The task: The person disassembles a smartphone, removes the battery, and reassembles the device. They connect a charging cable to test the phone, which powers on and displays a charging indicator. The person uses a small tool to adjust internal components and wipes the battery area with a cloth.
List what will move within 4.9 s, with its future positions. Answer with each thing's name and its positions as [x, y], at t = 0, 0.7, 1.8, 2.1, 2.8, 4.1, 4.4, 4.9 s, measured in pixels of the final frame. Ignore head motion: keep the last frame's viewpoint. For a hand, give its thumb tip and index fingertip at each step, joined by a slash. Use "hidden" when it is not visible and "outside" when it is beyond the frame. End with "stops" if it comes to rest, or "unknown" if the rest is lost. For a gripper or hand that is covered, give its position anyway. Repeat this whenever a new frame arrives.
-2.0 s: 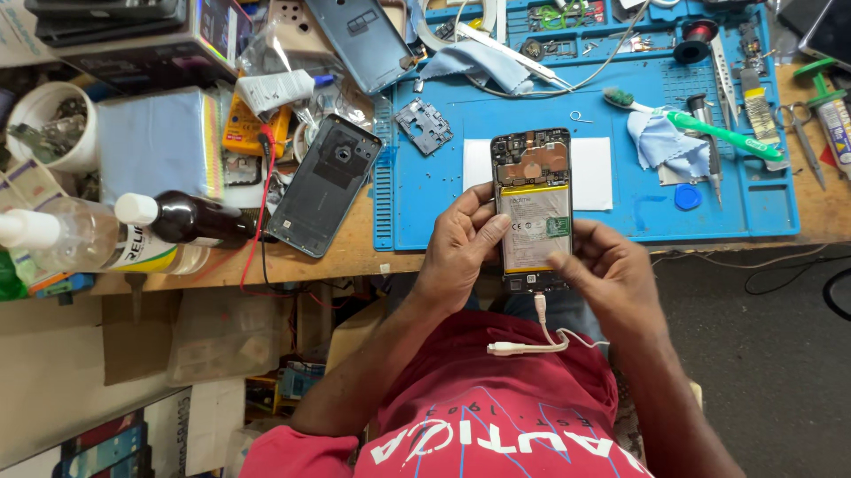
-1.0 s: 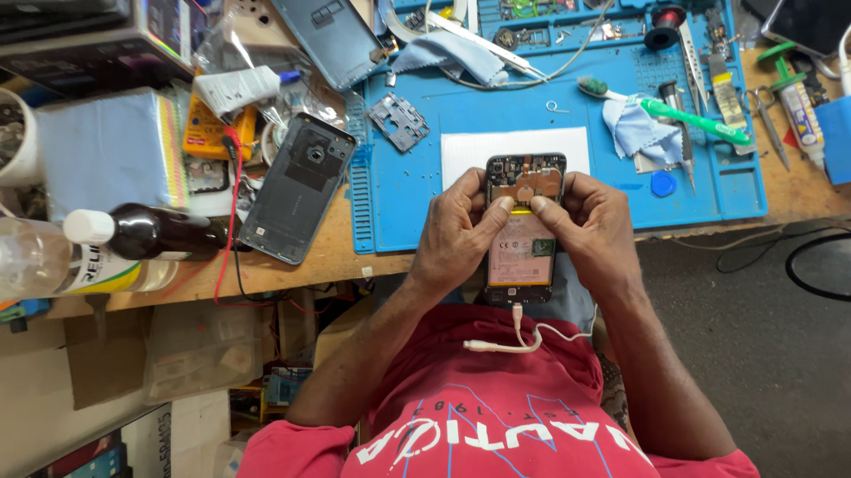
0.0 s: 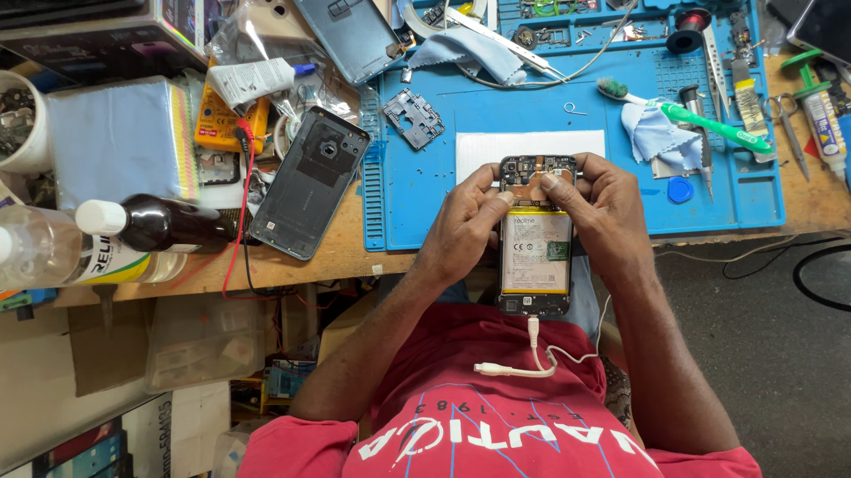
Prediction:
opened smartphone with exposed battery: [537, 235] [542, 188] [534, 182] stops
green and white toothbrush: [686, 117] [686, 117] [684, 73] [697, 57] stops
metal tweezers: [714, 69] [714, 69] [714, 69] [744, 101] [822, 187] [720, 119] [707, 137] [635, 126]
small light blue cleaning cloth: [661, 135] [661, 135] [661, 135] [661, 135] [661, 135] [661, 135] [654, 122] [546, 131]
left hand: [507, 197]/[520, 178] [482, 222]/[486, 176] [507, 237]/[505, 180] [505, 236]/[501, 180] [504, 230]/[499, 179] [516, 213]/[514, 159] [511, 212]/[510, 159] [519, 212]/[514, 159]
right hand: [546, 180]/[546, 173] [550, 135]/[552, 136] [742, 110]/[747, 99] [751, 116]/[761, 95] [738, 193]/[770, 178] [650, 115]/[669, 99] [656, 131]/[667, 114] [575, 124]/[587, 115]

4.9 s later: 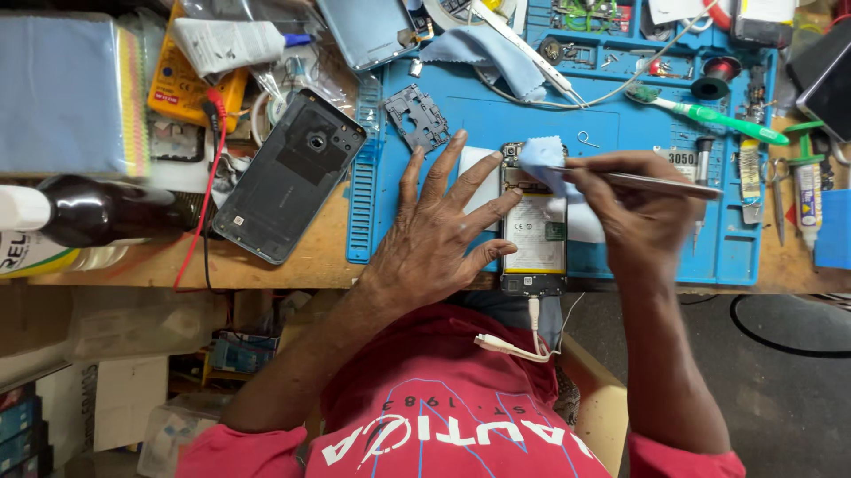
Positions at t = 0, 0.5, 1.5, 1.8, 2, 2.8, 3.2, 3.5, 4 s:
metal tweezers: [638, 182] [585, 178] [584, 181] [582, 186] [642, 168] [585, 180] [595, 174] [589, 177] [584, 184]
small light blue cleaning cloth: [547, 162] [531, 156] [530, 158] [531, 159] [562, 164] [540, 148] stops
right hand: [582, 172]/[596, 164] [538, 172]/[544, 162] [538, 175]/[545, 167] [541, 176]/[548, 167] [585, 153]/[597, 151] [540, 174]/[548, 166] [547, 170]/[560, 162] [540, 173]/[550, 164] [538, 177]/[545, 171]

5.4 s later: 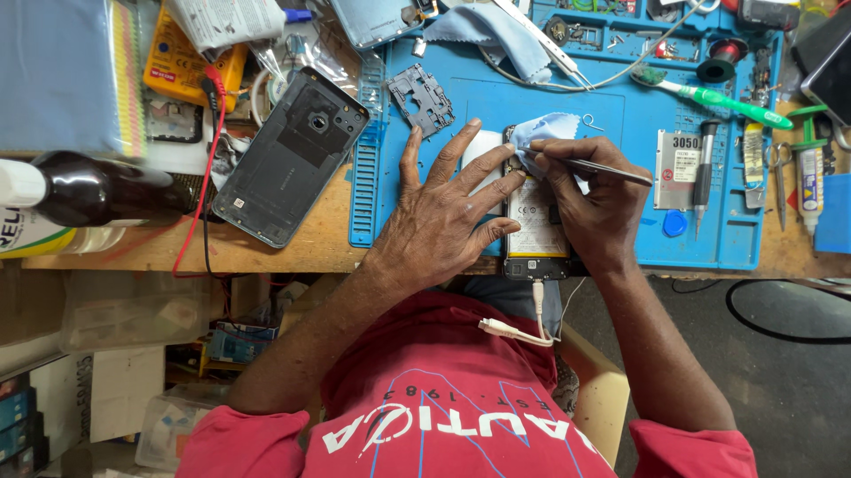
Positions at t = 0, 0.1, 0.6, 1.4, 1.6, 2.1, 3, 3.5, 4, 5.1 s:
metal tweezers: [590, 166] [591, 166] [627, 162] [589, 166] [589, 167] [588, 163] [669, 150] [598, 157] stops
right hand: [543, 157]/[550, 151] [541, 158]/[547, 152] [573, 150]/[585, 143] [542, 159]/[549, 152] [541, 158]/[547, 152] [540, 157]/[546, 150] [627, 136]/[641, 127] [547, 155]/[549, 142] stops

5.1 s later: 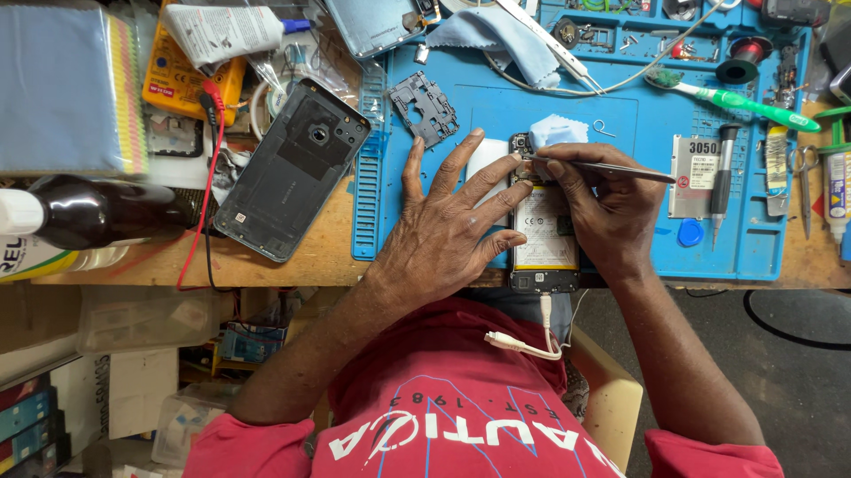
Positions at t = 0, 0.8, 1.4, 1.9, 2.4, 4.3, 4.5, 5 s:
metal tweezers: [602, 167] [601, 170] [602, 166] [602, 168] hidden [639, 140] stops
small metal blade: hidden hidden hidden hidden hidden hidden [494, 253] [539, 161]
left hand: [521, 243]/[524, 189] [523, 241]/[525, 190] [521, 243]/[524, 190] [521, 243]/[525, 192] [503, 242]/[505, 197] [469, 221]/[462, 181] [489, 263]/[478, 242] [512, 225]/[520, 173]
right hand: [550, 165]/[552, 153] [550, 166]/[550, 154] [553, 163]/[552, 153] [557, 161]/[557, 150] [657, 244]/[675, 206] outside [516, 272]/[506, 254] [552, 166]/[550, 148]

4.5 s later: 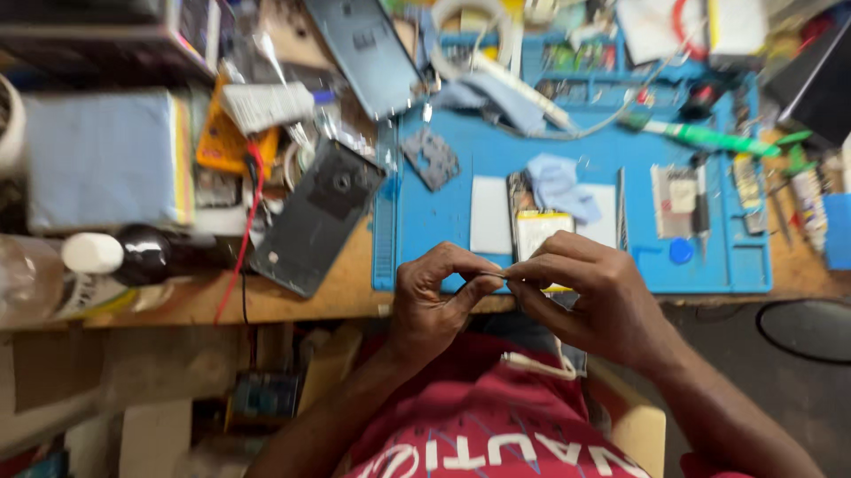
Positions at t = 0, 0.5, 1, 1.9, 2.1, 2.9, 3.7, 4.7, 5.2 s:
small metal blade: [505, 276] [538, 194] [528, 194] stops
left hand: [502, 285]/[490, 267] [519, 250]/[522, 204] [522, 247]/[523, 197] [521, 249]/[522, 195] [523, 247]/[520, 192] [520, 240]/[518, 192] stops
right hand: [527, 293]/[517, 276] [551, 197]/[547, 182] [538, 194]/[541, 183] [537, 189]/[541, 180] [541, 191]/[541, 180] [536, 196]/[537, 183] [540, 192]/[540, 182] [535, 191]/[536, 181] [535, 197]/[535, 182]

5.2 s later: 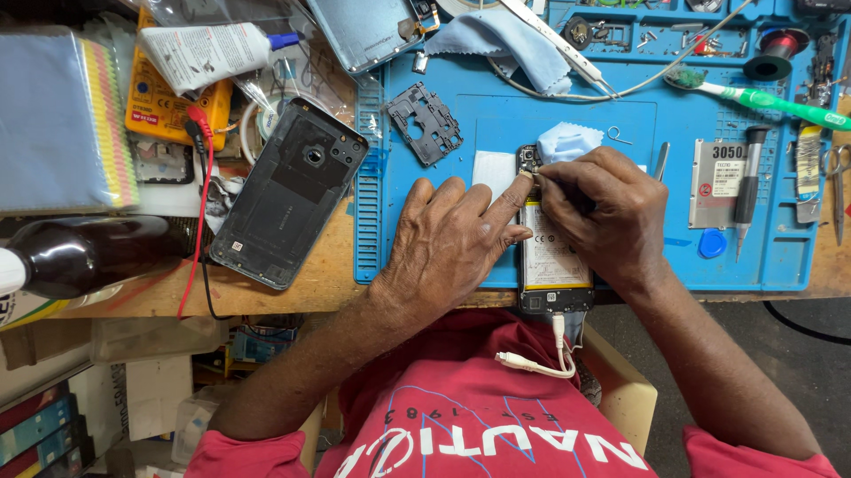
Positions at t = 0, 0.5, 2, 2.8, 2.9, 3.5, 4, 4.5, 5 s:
small light blue cleaning cloth: [569, 142] [569, 142] [569, 142] [586, 160] [580, 155] [586, 153] [525, 188] [585, 188] [692, 215]
small metal blade: [535, 174] [534, 174] [535, 173] [613, 138] [620, 136] [667, 125] [667, 125] [667, 125] hidden
left hand: [524, 236]/[528, 175] [523, 236]/[526, 176] [525, 236]/[526, 181] [524, 236]/[531, 183] [525, 237]/[534, 184] [522, 239]/[513, 223] [529, 255]/[524, 224] [527, 262]/[526, 226] [498, 259]/[490, 226]
right hand: [547, 183]/[549, 167] [548, 185]/[551, 169] [545, 182]/[550, 167] [618, 147]/[619, 146] [600, 171]/[602, 168] [586, 166]/[602, 148] [548, 214]/[532, 182] [603, 185]/[588, 164] [520, 312]/[567, 249]

